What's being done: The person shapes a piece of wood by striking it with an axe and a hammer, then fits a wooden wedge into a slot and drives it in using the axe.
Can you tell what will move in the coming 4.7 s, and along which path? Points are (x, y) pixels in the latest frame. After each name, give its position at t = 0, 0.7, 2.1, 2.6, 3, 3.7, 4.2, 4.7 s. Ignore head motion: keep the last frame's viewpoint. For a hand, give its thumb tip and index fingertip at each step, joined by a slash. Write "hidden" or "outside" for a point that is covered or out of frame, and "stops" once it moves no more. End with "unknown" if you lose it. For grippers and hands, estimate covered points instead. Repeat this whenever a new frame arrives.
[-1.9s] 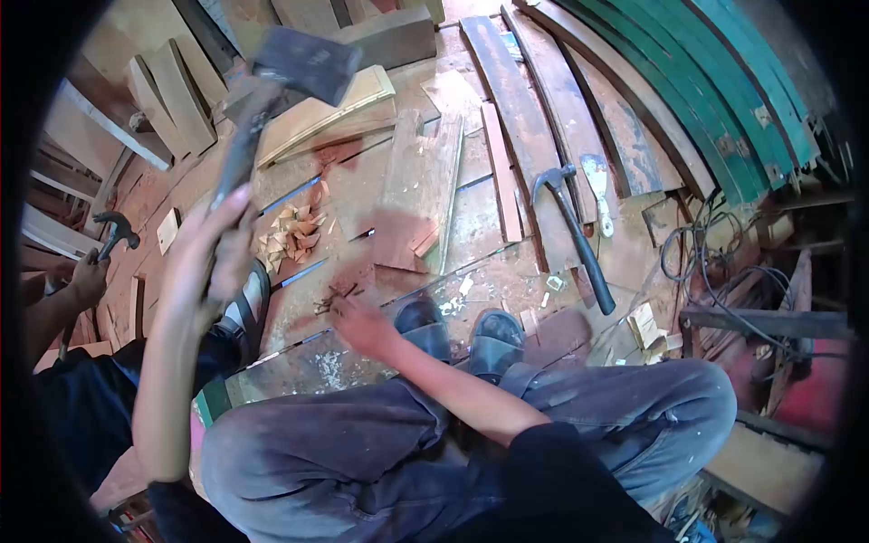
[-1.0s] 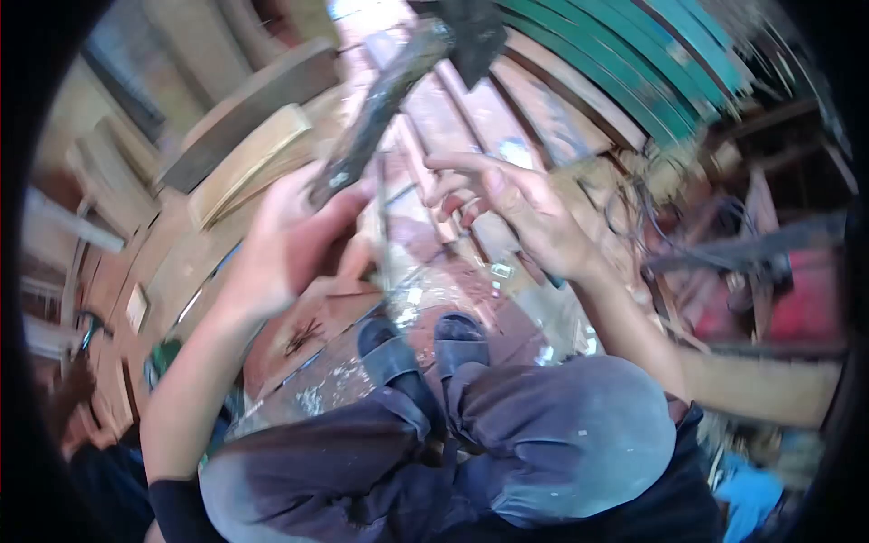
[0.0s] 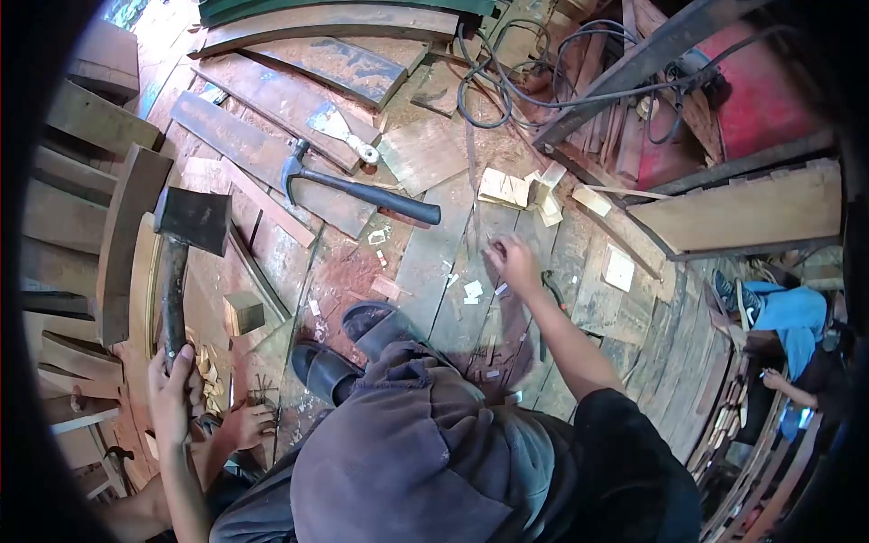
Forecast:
short axe with dark handle: (178, 254) (186, 262) hidden (150, 282) (293, 249) (211, 223) (224, 266) (209, 288)
small wooden block: (243, 312) (243, 312) (243, 312) hidden hidden (203, 281) (197, 295) (203, 284)
right hand: (488, 253)/(495, 246) (475, 238)/(482, 240) (270, 387)/(267, 381) (172, 352)/(180, 336) (309, 278)/(309, 279) (239, 266)/(262, 271) (256, 308)/(278, 313) (241, 327)/(261, 332)

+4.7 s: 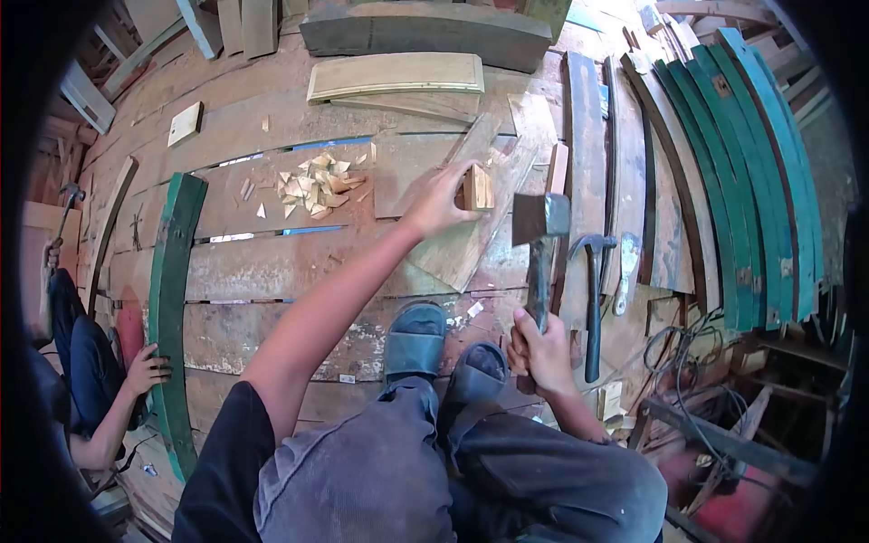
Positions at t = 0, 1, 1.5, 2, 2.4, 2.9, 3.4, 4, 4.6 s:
short axe with dark handle: (542, 254) (570, 250) (564, 247) (530, 227) (557, 237) (572, 243) (575, 265) (572, 280) (564, 271)
small wooden block: (475, 189) (447, 138) (480, 188) (480, 186) (480, 190) (486, 200) stops
left hand: (484, 217)/(477, 160) (469, 163)/(450, 125) (480, 214)/(475, 158) (487, 217)/(476, 160) (485, 220)/(475, 161) (487, 225)/(475, 157) (464, 251)/(441, 184) (473, 272)/(443, 206) (484, 270)/(441, 208)
right hand: (518, 309)/(527, 337) (545, 298)/(551, 326) (544, 300)/(550, 327) (515, 282)/(519, 302) (538, 284)/(544, 309) (552, 287)/(553, 309) (557, 300)/(555, 321) (549, 317)/(550, 336) (548, 310)/(546, 331)

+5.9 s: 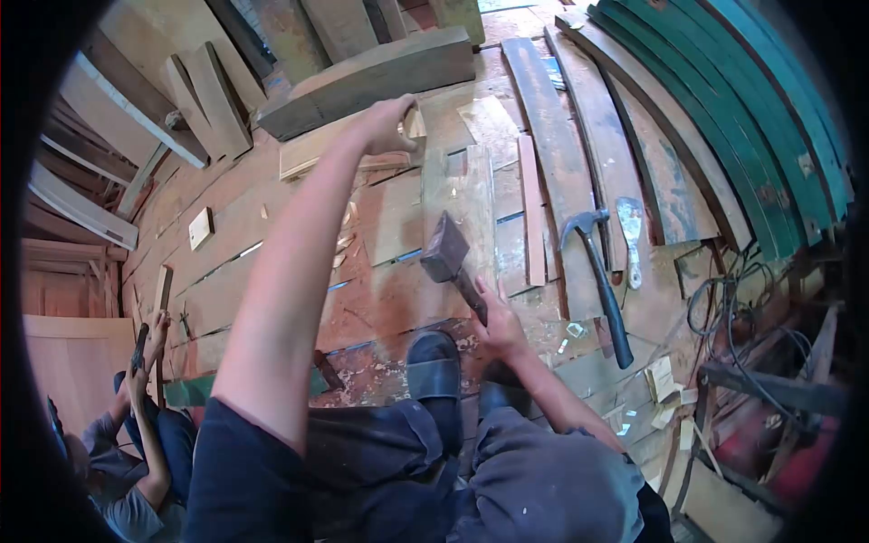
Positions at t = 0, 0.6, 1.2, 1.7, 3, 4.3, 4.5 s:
short axe with dark handle: (456, 270) (452, 315) (462, 307) (472, 303) (619, 118) (599, 152) (599, 152)
small wooden block: (411, 125) (488, 163) (484, 165) (486, 181) (494, 167) (519, 143) (550, 120)
wide wooden board with a notch: (458, 217) (479, 249) stops
left hand: (413, 148)/(413, 108) (493, 182)/(487, 144) (488, 181)/(486, 142) (488, 200)/(490, 169) (505, 117)/(493, 88) (462, 127)/(452, 118) (454, 121)/(449, 108)
right hand: (474, 314)/(479, 287) (476, 355)/(474, 321) (475, 350)/(480, 322) (478, 347)/(483, 320) (601, 156)/(593, 154) (525, 139)/(533, 123) (568, 116)/(571, 104)

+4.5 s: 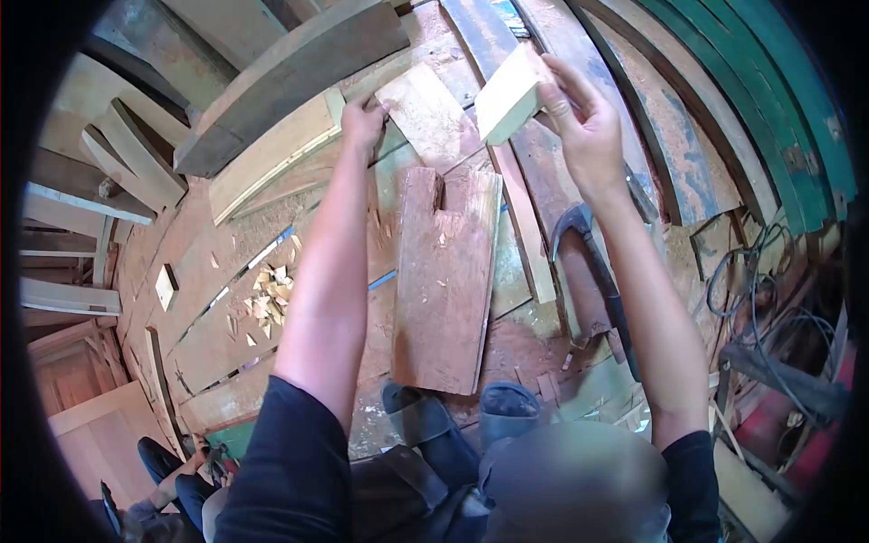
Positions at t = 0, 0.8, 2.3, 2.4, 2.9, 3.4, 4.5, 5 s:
short axe with dark handle: (634, 190) (634, 190) (548, 136) (580, 131) (586, 128) stops
small wooden block: (512, 95) (461, 137) (428, 193) stops
thin pale rectangular wood piece: (429, 117) (441, 134) (414, 139) stops
left hand: (389, 106)/(380, 91) (444, 118)/(434, 105) (452, 218)/(423, 159) (456, 216)/(427, 156) (457, 215)/(427, 153) (467, 215)/(413, 152) stops
right hand: (542, 85)/(542, 61) (481, 131)/(487, 98) (566, 147)/(560, 115) (625, 149)/(629, 126) (632, 181)/(645, 166) stops

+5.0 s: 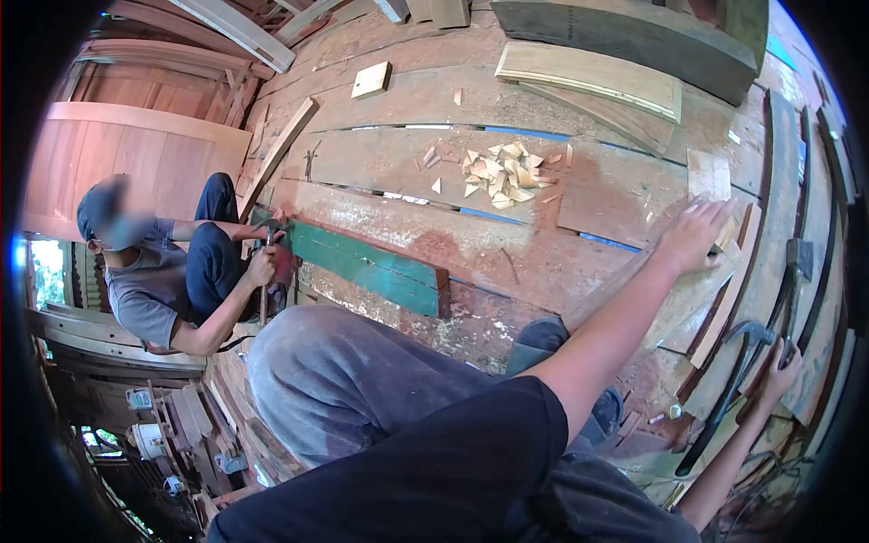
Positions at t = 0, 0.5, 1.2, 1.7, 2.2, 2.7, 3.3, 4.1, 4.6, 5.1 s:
short axe with dark handle: (794, 284) (796, 282) (795, 283) (796, 284) (796, 286) (796, 289) (811, 294) hidden (789, 267) (747, 274)

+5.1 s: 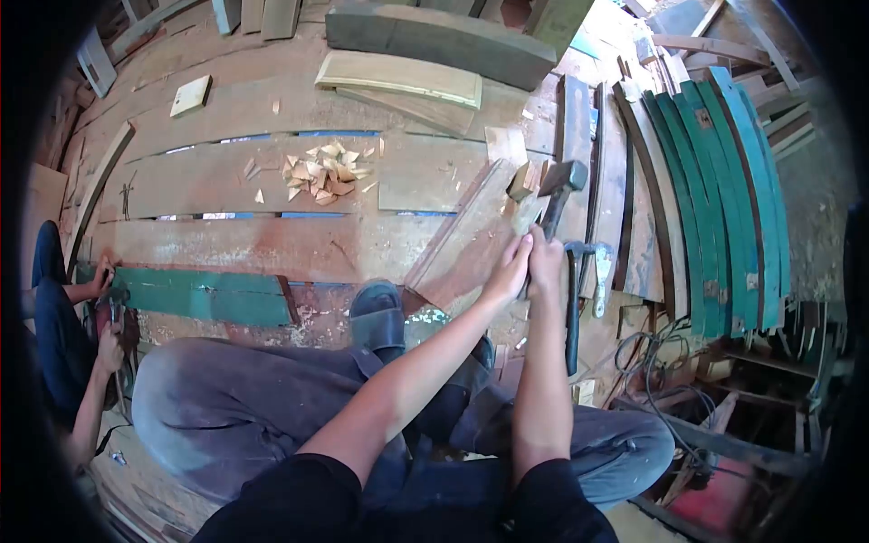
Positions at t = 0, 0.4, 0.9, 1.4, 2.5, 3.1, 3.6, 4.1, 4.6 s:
short axe with dark handle: (558, 200) (552, 192) (551, 193) (551, 197) (706, 180) (553, 198) (594, 217) (597, 236) (616, 253)
small wooden block: (521, 182) (521, 182) (521, 182) (521, 182) (521, 182) (521, 182) (524, 185) (546, 167) (504, 214)
left hand: (525, 235)/(533, 237) (526, 226)/(537, 231) (525, 231)/(530, 228) (525, 242)/(532, 247) (625, 231)/(630, 205) (530, 231)/(529, 251) (517, 217)/(509, 196) (546, 178)/(562, 150) (508, 245)/(520, 191)
right hand: (533, 226)/(525, 236) (529, 218)/(524, 233) (530, 217)/(522, 235) (531, 223)/(525, 244) (631, 198)/(609, 217) (526, 221)/(521, 240) (562, 228)/(555, 249) (573, 238)/(562, 256) (578, 259)/(568, 280)

